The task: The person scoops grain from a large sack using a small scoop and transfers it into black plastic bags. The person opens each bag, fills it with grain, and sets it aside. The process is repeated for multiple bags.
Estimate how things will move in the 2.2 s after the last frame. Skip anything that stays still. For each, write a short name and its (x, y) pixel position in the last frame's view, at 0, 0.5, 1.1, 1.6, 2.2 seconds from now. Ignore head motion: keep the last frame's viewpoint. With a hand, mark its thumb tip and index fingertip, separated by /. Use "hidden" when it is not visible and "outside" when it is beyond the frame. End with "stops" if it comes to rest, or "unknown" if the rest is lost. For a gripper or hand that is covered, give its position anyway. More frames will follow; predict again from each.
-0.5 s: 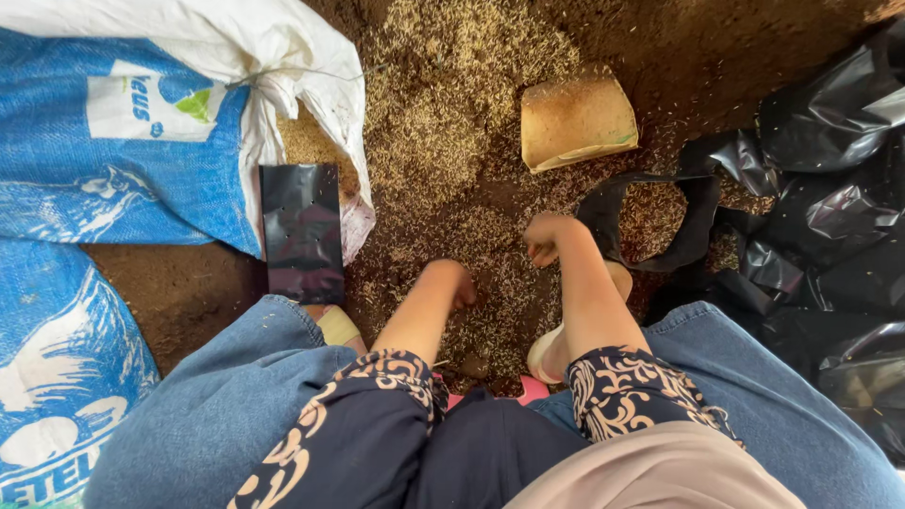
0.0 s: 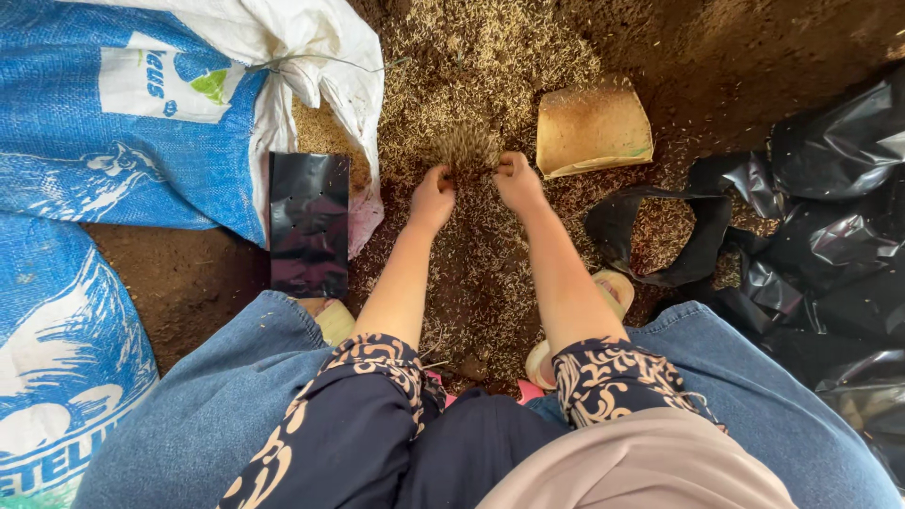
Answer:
left hand: (450, 189)/(447, 173) (442, 193)/(442, 184) (444, 183)/(441, 172) (514, 176)/(509, 180) (636, 223)/(602, 206)
right hand: (491, 191)/(503, 175) (499, 267)/(505, 261) (505, 156)/(496, 145) (567, 133)/(555, 130) (692, 241)/(720, 264)

